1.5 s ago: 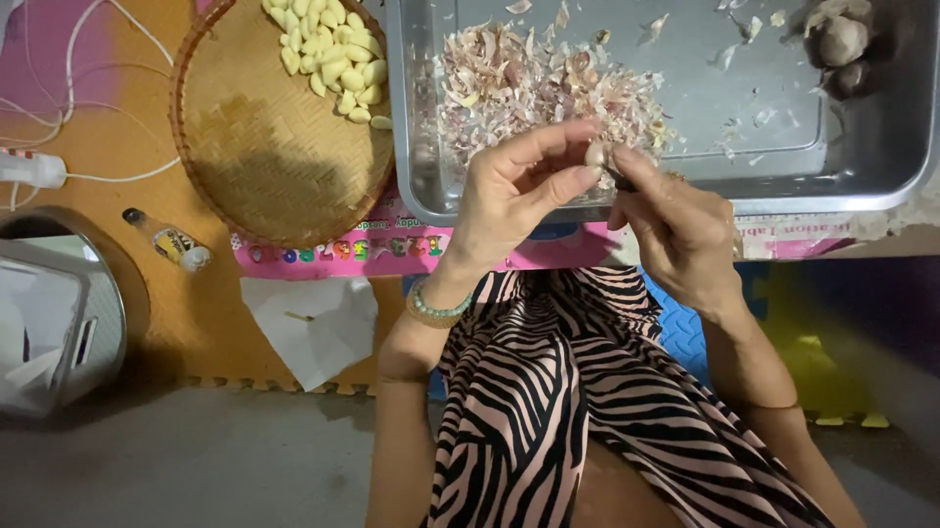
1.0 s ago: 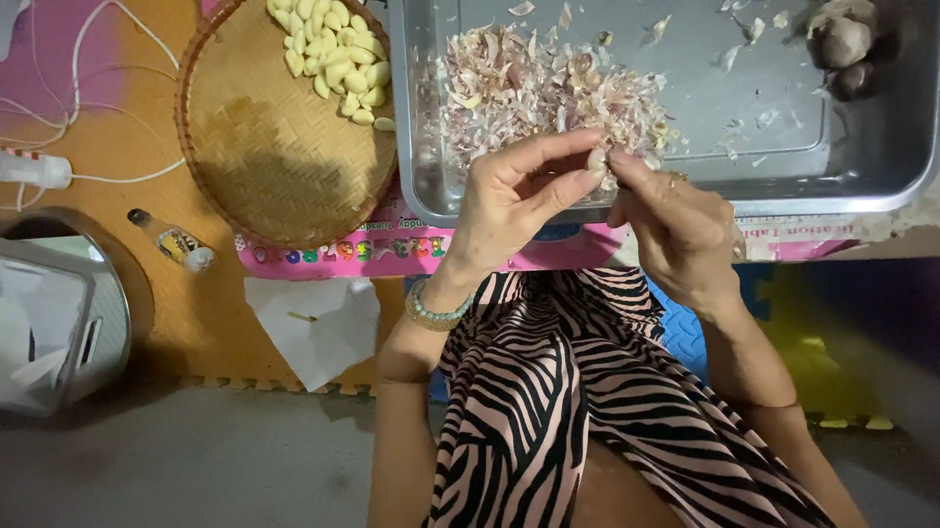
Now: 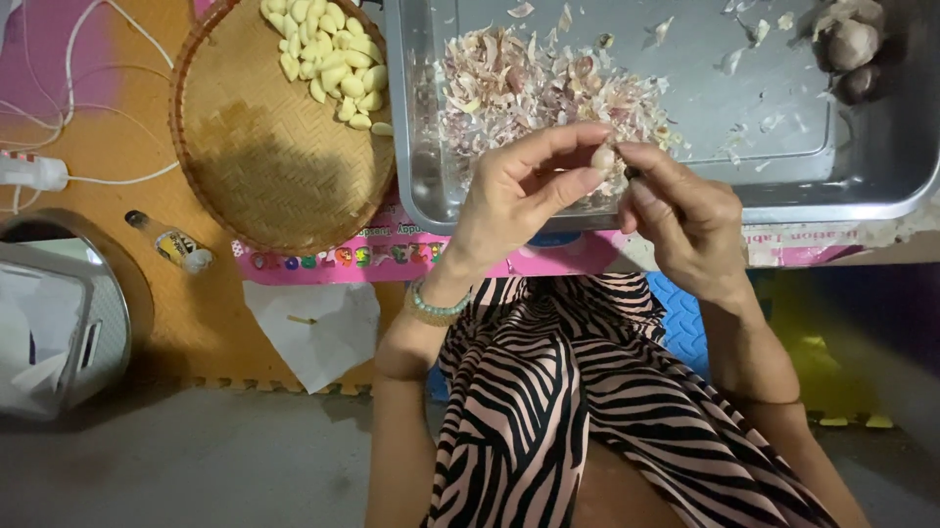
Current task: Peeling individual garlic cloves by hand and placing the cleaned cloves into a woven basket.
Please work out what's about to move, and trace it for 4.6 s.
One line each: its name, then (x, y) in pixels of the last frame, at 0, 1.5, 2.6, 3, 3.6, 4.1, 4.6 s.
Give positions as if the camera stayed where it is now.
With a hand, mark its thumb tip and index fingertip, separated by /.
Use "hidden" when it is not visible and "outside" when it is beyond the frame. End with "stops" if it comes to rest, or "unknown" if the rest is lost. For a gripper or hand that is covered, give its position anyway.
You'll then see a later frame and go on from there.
garlic clove: (602, 155) (582, 132) (595, 144) (603, 153) (592, 148) (592, 140) (591, 130)
small dark-handled knife: (630, 172) (628, 176) (611, 178) (620, 172) (621, 179) (635, 172) (628, 171)
left hand: (596, 176)/(603, 129) (563, 153)/(573, 99) (577, 137)/(596, 116) (583, 156)/(599, 128) (574, 167)/(586, 122) (583, 166)/(585, 121) (581, 154)/(583, 117)
right hand: (636, 182)/(617, 148) (622, 193)/(622, 144) (609, 186)/(595, 154) (623, 181)/(605, 144) (617, 203)/(613, 150) (630, 183)/(633, 140) (624, 190)/(624, 141)

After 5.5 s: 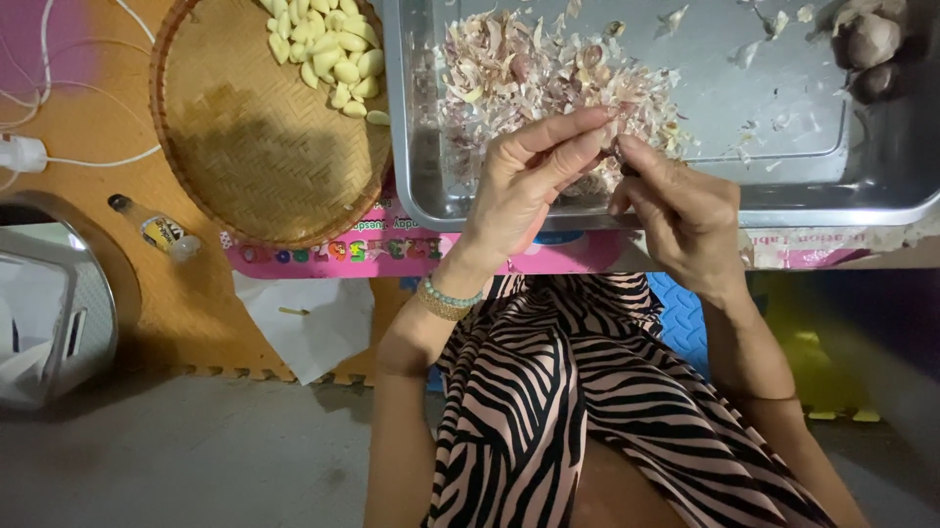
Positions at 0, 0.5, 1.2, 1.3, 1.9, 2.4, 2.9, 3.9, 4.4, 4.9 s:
small dark-handled knife: (627, 167) (620, 170) (622, 169) (623, 169) (649, 152) (672, 137) (631, 172) (628, 170) (665, 158) (628, 183)
left hand: (592, 142)/(600, 109) (595, 138)/(599, 108) (589, 136)/(591, 108) (593, 139)/(595, 110) (595, 140)/(600, 111) (597, 151)/(610, 127) (594, 139)/(605, 107) (595, 148)/(600, 118) (579, 156)/(592, 120) (596, 144)/(611, 113)
right hand: (630, 180)/(621, 137) (620, 181)/(612, 144) (624, 179)/(614, 135) (621, 179)/(614, 135) (635, 164)/(622, 130) (681, 139)/(665, 102) (631, 185)/(622, 137) (624, 179)/(617, 141) (659, 168)/(660, 133) (626, 200)/(612, 156)

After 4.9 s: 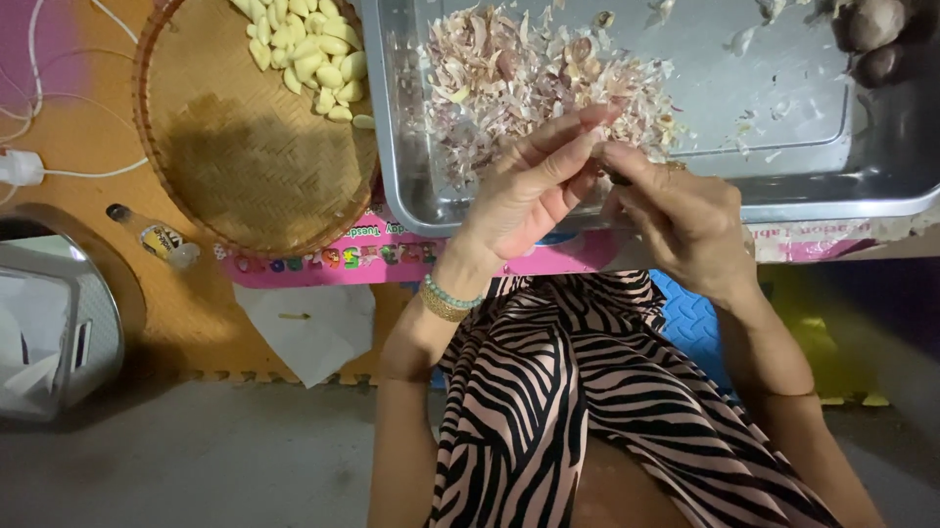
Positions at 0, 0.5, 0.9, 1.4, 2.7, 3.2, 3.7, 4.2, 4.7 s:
small dark-handled knife: (618, 176) (625, 170) (631, 166) (646, 175) hidden hidden (648, 165) (624, 179) (625, 175)
left hand: (584, 137)/(599, 106) (590, 144)/(605, 119) (597, 152)/(608, 119) (586, 156)/(614, 122) (586, 138)/(608, 111) (592, 150)/(619, 125) (583, 157)/(600, 116) (582, 152)/(589, 130) (575, 139)/(588, 122)
right hand: (617, 194)/(601, 149) (636, 168)/(610, 142) (633, 173)/(618, 140) (643, 196)/(671, 160) (636, 167)/(605, 140) (667, 157)/(655, 127) (646, 173)/(676, 154) (626, 190)/(606, 154) (626, 187)/(605, 157)

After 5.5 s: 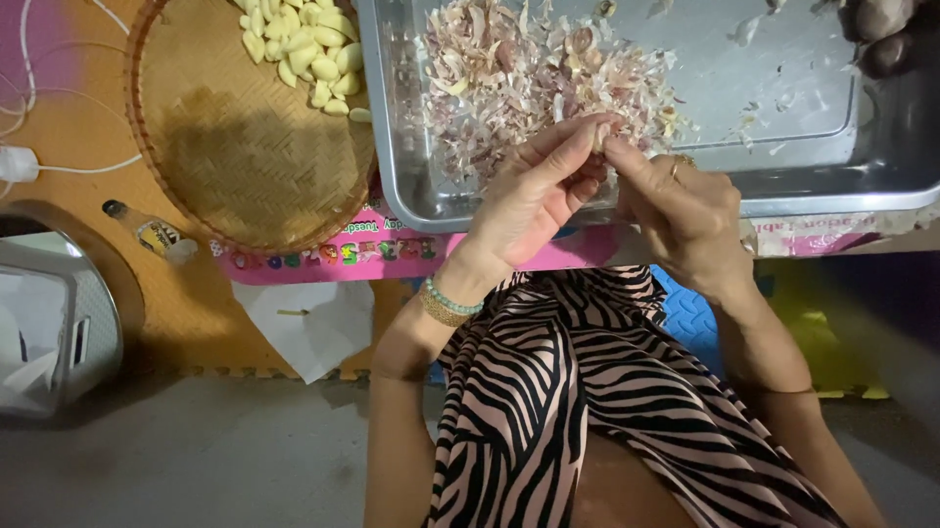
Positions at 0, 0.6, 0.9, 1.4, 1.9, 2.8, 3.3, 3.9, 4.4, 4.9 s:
garlic clove: (601, 136) (601, 136) (600, 134) (598, 134) (607, 140) (616, 165) (617, 166) (605, 170) (607, 154) (607, 178)
small dark-handled knife: hidden hidden hidden hidden (633, 164) (655, 154) (658, 151) (775, 103) (642, 169) (637, 171)
left hand: (584, 132)/(603, 116) (584, 136)/(602, 119) (585, 135)/(599, 113) (582, 135)/(596, 112) (590, 140)/(605, 115) (597, 163)/(619, 139) (596, 169)/(618, 145) (582, 181)/(608, 142) (590, 167)/(608, 126) (587, 189)/(600, 161)
right hand: (632, 177)/(608, 147) (624, 170)/(606, 139) (627, 166)/(609, 131) (626, 172)/(608, 135) (633, 173)/(615, 140) (655, 165)/(641, 129) (658, 161)/(645, 124) (757, 116)/(773, 63) (640, 186)/(655, 103) (742, 96)/(772, 59)

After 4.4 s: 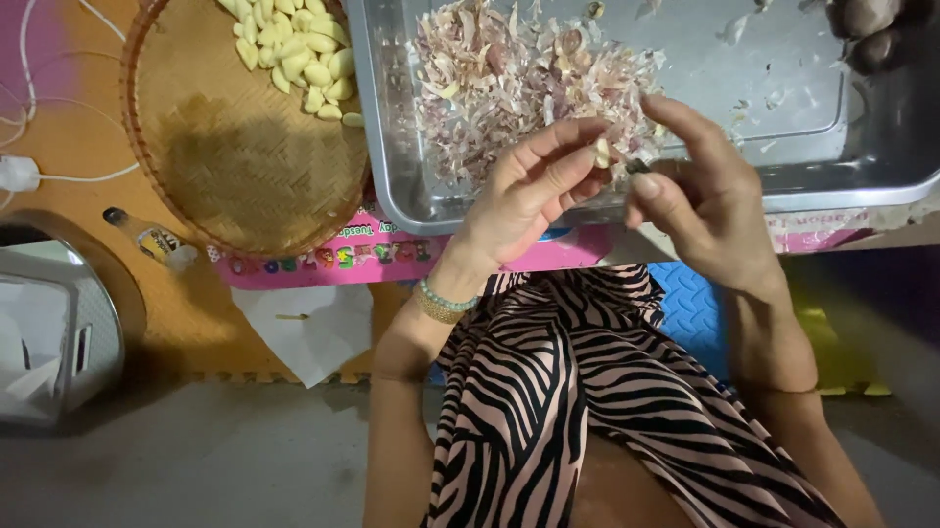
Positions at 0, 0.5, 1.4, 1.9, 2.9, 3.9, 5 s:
garlic clove: (601, 153) (601, 177) (588, 151) (589, 153) (594, 152) (597, 147) (603, 146)
small dark-handled knife: (636, 167) (631, 170) (624, 174) (618, 179) hidden hidden hidden
left hand: (584, 166)/(601, 125) (581, 189)/(593, 160) (561, 153)/(580, 123) (565, 153)/(587, 127) (578, 142)/(592, 144) (580, 133)/(591, 140) (584, 139)/(596, 136)
right hand: (634, 184)/(648, 100) (735, 91)/(764, 54) (621, 194)/(617, 143) (620, 203)/(610, 153) (633, 180)/(607, 150) (640, 172)/(605, 151) (637, 169)/(611, 134)

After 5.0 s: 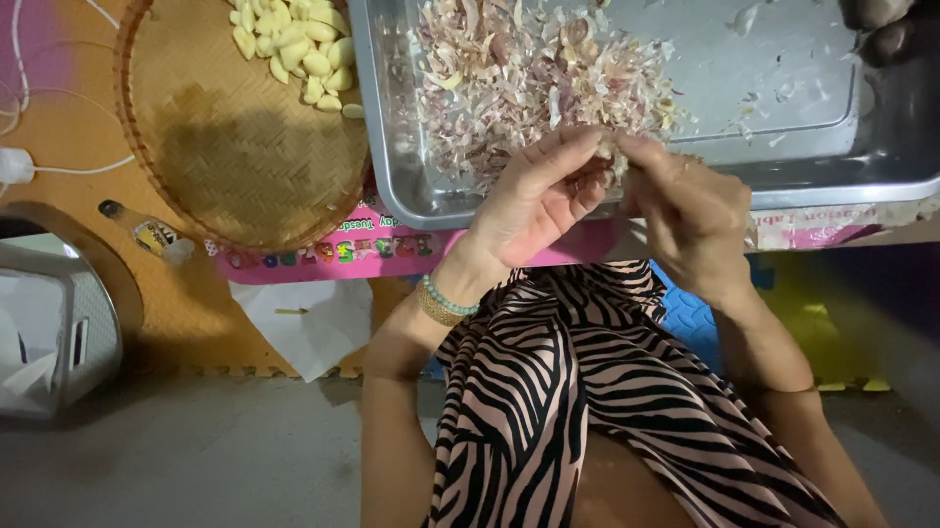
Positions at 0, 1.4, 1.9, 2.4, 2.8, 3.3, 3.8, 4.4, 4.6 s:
garlic clove: (607, 145) (602, 144) (602, 147) (604, 145) (604, 144) (606, 146) (613, 166) (602, 148) (602, 148)
small dark-handled knife: hidden hidden (661, 153) (623, 172) hidden hidden hidden (638, 175) (632, 175)
left hand: (588, 137)/(600, 134) (585, 133)/(596, 137) (583, 144)/(607, 145) (583, 137)/(604, 147) (589, 137)/(612, 146) (586, 139)/(603, 144) (596, 156)/(622, 146) (578, 145)/(609, 127) (581, 144)/(607, 130)
right hand: (642, 169)/(615, 134) (648, 169)/(612, 143) (655, 168)/(661, 113) (639, 176)/(617, 143) (649, 174)/(616, 149) (641, 175)/(620, 146) (652, 167)/(641, 139) (633, 194)/(645, 121) (623, 199)/(623, 138)

